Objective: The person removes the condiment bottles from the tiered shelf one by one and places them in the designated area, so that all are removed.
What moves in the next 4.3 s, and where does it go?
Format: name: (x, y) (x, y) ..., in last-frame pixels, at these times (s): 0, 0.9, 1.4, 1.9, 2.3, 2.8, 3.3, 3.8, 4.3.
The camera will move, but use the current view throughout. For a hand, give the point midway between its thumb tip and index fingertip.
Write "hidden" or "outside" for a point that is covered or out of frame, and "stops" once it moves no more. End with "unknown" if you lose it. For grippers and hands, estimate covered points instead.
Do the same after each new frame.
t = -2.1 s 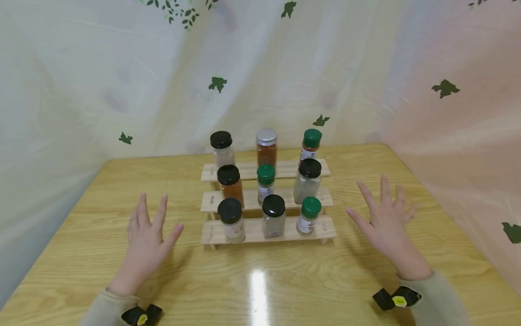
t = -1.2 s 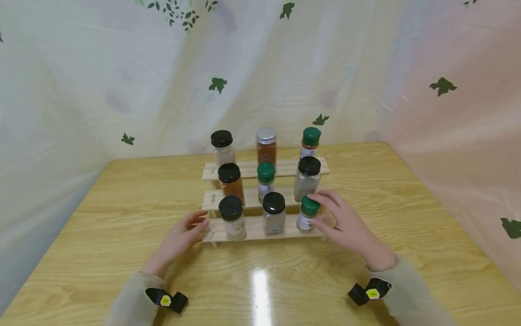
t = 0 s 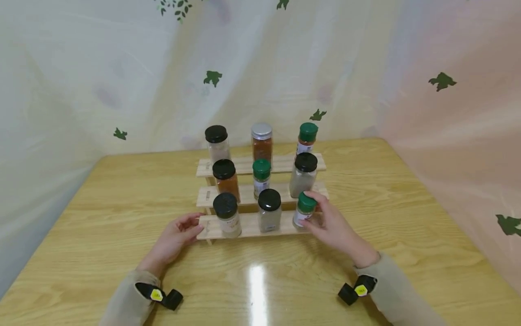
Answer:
small green-capped spice bottle: (304, 209) (317, 204) (339, 194) (348, 177) (348, 173) (340, 171) stops
right hand: (304, 208) (318, 200) (341, 187) (350, 174) (350, 169) (341, 167) stops

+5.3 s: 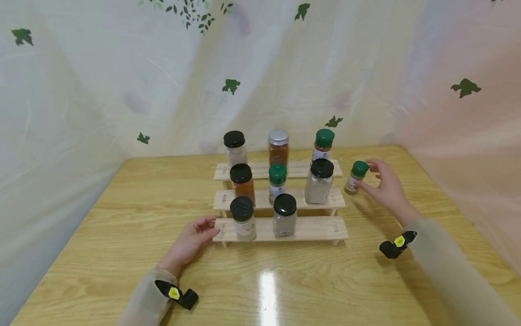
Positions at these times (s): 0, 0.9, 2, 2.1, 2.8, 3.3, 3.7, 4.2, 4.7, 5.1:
right hand: (362, 172) (362, 193) (323, 206) (321, 207) (304, 212) (292, 213) (284, 213) stops

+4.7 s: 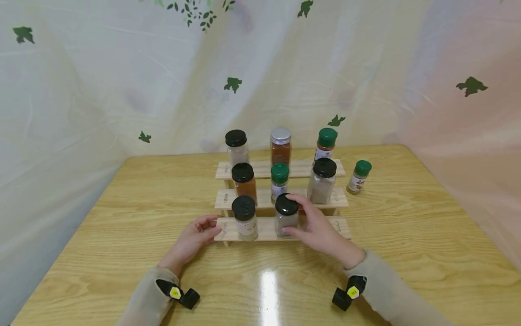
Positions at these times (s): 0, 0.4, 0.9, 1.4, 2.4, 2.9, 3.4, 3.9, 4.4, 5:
square black-capped jar of gray powder: (287, 216) (286, 215) (286, 215) (285, 215) (298, 220) (323, 218) (345, 216) (368, 214) (379, 212) (393, 200)
right hand: (286, 212) (286, 212) (286, 213) (285, 212) (298, 221) (321, 218) (346, 215) (369, 214) (380, 206) (396, 195)

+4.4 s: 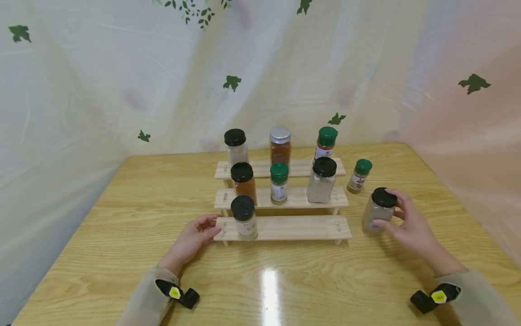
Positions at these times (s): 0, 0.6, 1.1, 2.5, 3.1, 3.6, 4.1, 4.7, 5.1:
square black-capped jar of gray powder: (379, 211) (394, 199) (385, 185) (382, 176) stops
right hand: (380, 205) (396, 194) (387, 181) (386, 172) (388, 171) (399, 175) (389, 185) (368, 191) (340, 199)

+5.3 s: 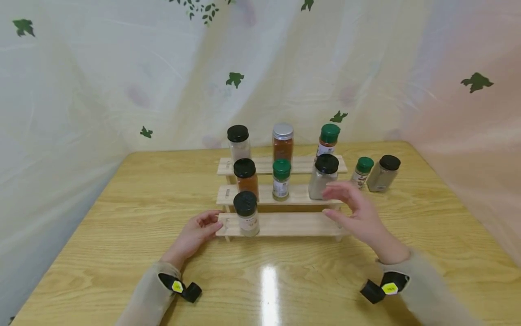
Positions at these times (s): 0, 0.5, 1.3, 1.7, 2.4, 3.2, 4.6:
right hand: (326, 199) (289, 201) (249, 204) (245, 207) (245, 212) (244, 214) (249, 216)

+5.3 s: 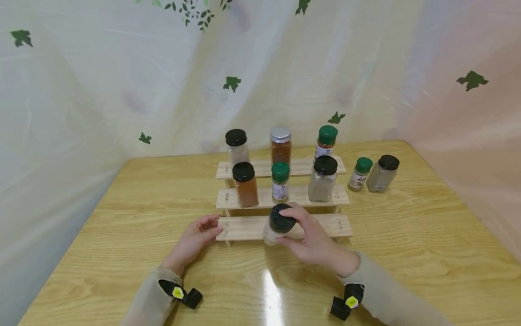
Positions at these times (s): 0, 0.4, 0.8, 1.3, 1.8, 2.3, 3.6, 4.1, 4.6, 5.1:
round black-capped bottle with white label: (278, 225) (306, 221) (325, 225) (357, 217) (374, 209) (392, 202) (409, 182) (410, 176) (407, 172) (407, 172)
right hand: (279, 226) (307, 222) (326, 226) (362, 214) (377, 204) (397, 195) (413, 174) (414, 170) (411, 167) (410, 165)

